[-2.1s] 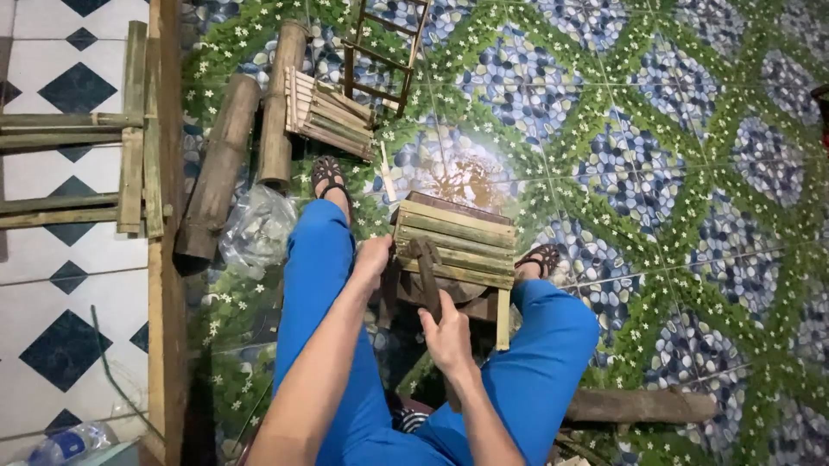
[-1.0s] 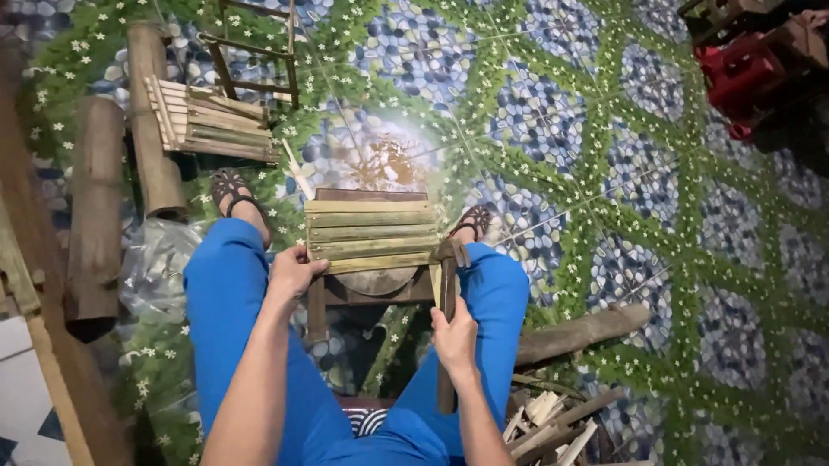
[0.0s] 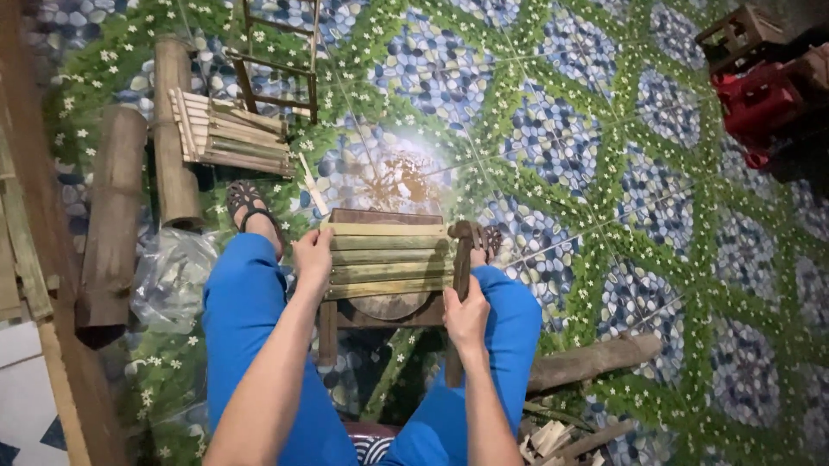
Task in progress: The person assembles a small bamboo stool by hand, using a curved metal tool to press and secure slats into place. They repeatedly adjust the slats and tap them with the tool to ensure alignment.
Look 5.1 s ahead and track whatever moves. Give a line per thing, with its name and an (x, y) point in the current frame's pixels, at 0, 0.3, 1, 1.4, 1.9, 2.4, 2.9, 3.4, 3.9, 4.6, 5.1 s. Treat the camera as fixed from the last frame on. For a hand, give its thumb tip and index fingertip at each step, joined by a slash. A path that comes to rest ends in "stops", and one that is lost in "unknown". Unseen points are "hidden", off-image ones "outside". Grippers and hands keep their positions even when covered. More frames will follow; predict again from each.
claw hammer with wooden handle: (461, 277) (458, 269) (436, 284) (417, 279) (359, 266) (400, 295) (443, 302) (431, 310) (366, 328) (360, 310) (358, 297)
left hand: (331, 236)/(329, 238) (329, 237)/(330, 243) (330, 227)/(331, 232) (326, 231)/(329, 237) (324, 229)/(328, 233) (326, 225)/(329, 231) (336, 231)/(329, 231) (318, 260)/(310, 257) (325, 275)/(333, 275) (320, 258)/(325, 258) (323, 248)/(327, 246)
right hand: (451, 289)/(453, 281) (448, 281)/(451, 274) (426, 298)/(425, 307) (413, 298)/(411, 288) (356, 286)/(359, 267) (391, 313)/(396, 295) (432, 322)/(437, 307) (422, 328)/(421, 322) (360, 353)/(374, 319) (352, 333)/(359, 312) (352, 322)/(355, 305)

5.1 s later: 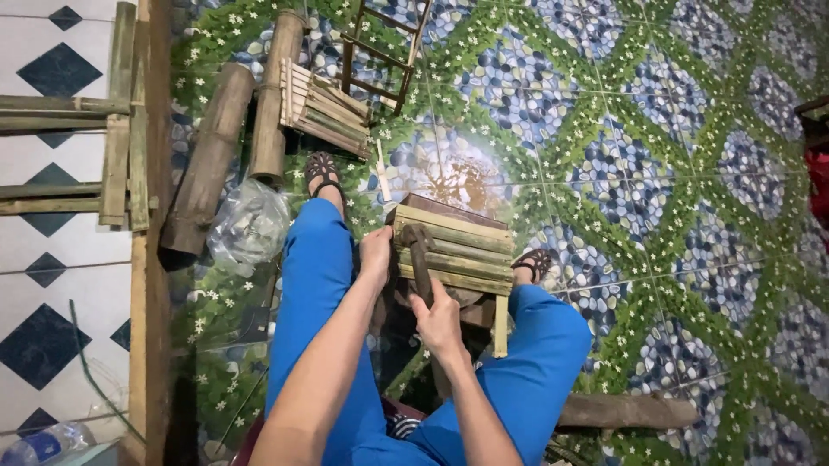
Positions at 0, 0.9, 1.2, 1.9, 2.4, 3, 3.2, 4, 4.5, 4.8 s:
claw hammer with wooden handle: (422, 277) (435, 253) (470, 303) (479, 319) (500, 322) (506, 318) (513, 312) (518, 288) (509, 291) (484, 311)
left hand: (391, 227)/(393, 227) (392, 207)/(392, 217) (402, 209)/(400, 212) (396, 212)/(389, 217) (468, 276)/(464, 241) (471, 279)/(463, 241) (472, 278)/(463, 242) (468, 278)/(461, 244) (468, 281)/(461, 244) (403, 244)/(386, 219)
right hand: (413, 298)/(418, 284) (424, 270)/(428, 260) (460, 318)/(460, 309) (467, 329)/(474, 307) (484, 331)/(489, 321) (493, 329)/(503, 318) (499, 324)/(510, 312) (509, 296)/(522, 280) (495, 301)/(499, 299) (470, 320)/(472, 321)

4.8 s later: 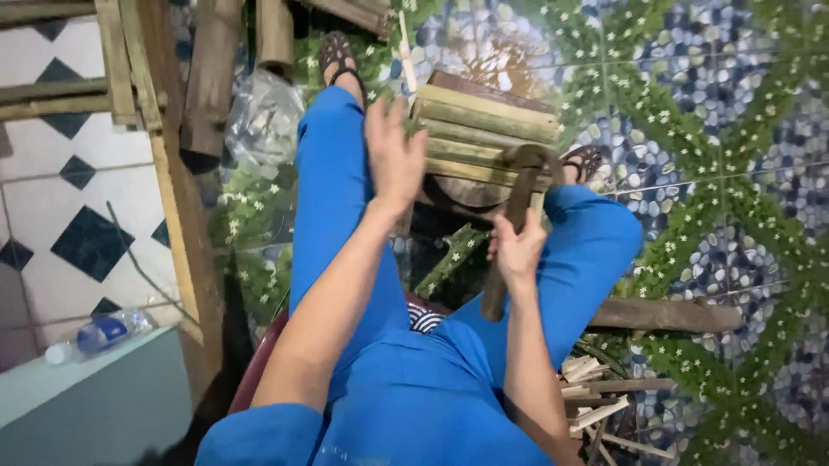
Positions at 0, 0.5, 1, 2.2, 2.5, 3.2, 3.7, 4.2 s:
claw hammer with wooden handle: (517, 207) (461, 216) (454, 210) (460, 202) (455, 199) (471, 197) (476, 198) (465, 199)
left hand: (426, 131)/(403, 98) (413, 154)/(415, 151) (414, 156)/(415, 154) (409, 154)/(410, 154) (406, 154)/(410, 154) (355, 112)/(317, 113) (318, 89)/(314, 102) (343, 92)/(323, 102)
right hand: (501, 217)/(503, 218) (450, 233)/(456, 216) (442, 232)/(455, 213) (448, 221)/(461, 199) (448, 218)/(460, 200) (463, 213)/(469, 195) (466, 211)/(471, 196) (456, 215)/(463, 196)

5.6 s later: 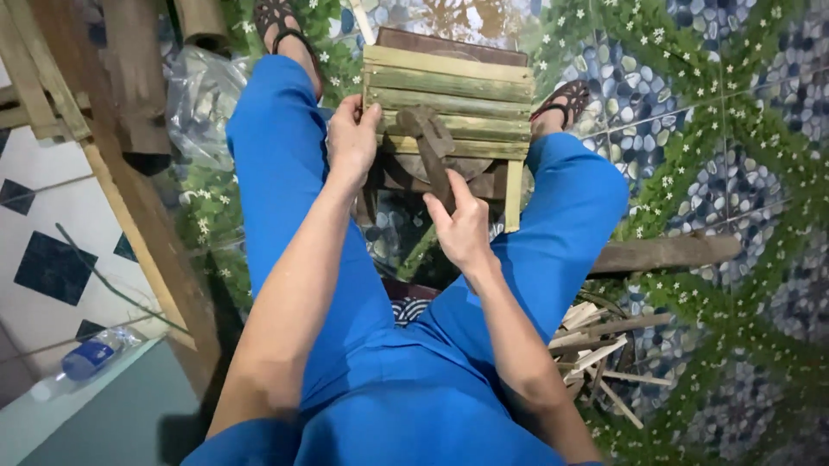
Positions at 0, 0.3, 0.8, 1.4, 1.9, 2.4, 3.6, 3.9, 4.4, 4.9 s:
claw hammer with wooden handle: (435, 172) (436, 169) (441, 179) (435, 183) (448, 174) (529, 159) (541, 133) (501, 140) (429, 116) (410, 105)
left hand: (377, 105)/(370, 98) (375, 98)/(357, 84) (458, 129)/(425, 90) (440, 97)/(447, 119) (464, 105)/(446, 73) (405, 73)/(388, 52) (368, 44)/(368, 62) (372, 47)/(372, 59) (373, 60)/(376, 72) (373, 71)/(377, 78)
right hand: (423, 197)/(442, 172) (429, 197)/(447, 172) (426, 201)/(446, 165) (598, 160)/(596, 164) (566, 131)/(563, 144) (510, 190)/(535, 157) (527, 157)/(557, 126) (482, 164)/(511, 134) (423, 148)/(436, 108) (406, 137)/(416, 99)

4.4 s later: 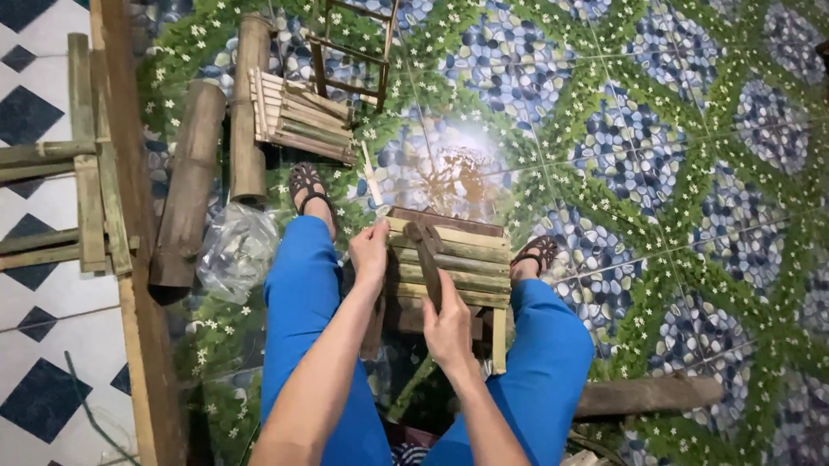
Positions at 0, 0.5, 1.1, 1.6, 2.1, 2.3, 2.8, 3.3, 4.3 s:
claw hammer with wooden handle: (430, 274) (415, 266) (422, 281) (422, 309) (413, 300) (415, 298) (414, 295) (421, 310) (471, 324)
left hand: (385, 225)/(386, 232) (383, 231)/(385, 235) (377, 221)/(385, 231) (378, 248)/(380, 246) (377, 253)/(381, 248) (382, 242)/(385, 241) (384, 243)/(386, 244) (380, 248)/(384, 249) (388, 268)/(385, 266)
right hand: (425, 299)/(435, 269) (412, 290)/(420, 261) (421, 304)/(428, 273) (420, 335)/(428, 304) (410, 325)/(419, 295) (410, 320)/(419, 291) (409, 318)/(418, 289) (417, 333)/(424, 304) (463, 342)/(473, 321)

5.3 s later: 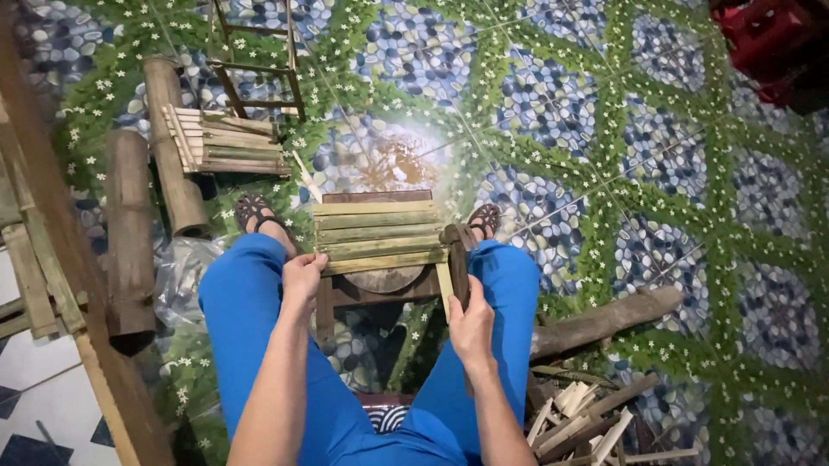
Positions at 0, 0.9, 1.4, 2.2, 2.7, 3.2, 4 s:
claw hammer with wooden handle: (460, 278) (456, 246) (444, 245) (452, 246) (452, 243) stops
left hand: (327, 256)/(321, 256) (324, 208)/(329, 219) (323, 210)/(330, 221) (321, 216)/(325, 226) (319, 220)/(324, 231) (319, 220)/(324, 232) (316, 214)/(324, 227)
right hand: (455, 297)/(466, 277) (448, 267)/(466, 240) (436, 262)/(449, 244) (440, 264)/(447, 242) (444, 258)/(451, 239) stops

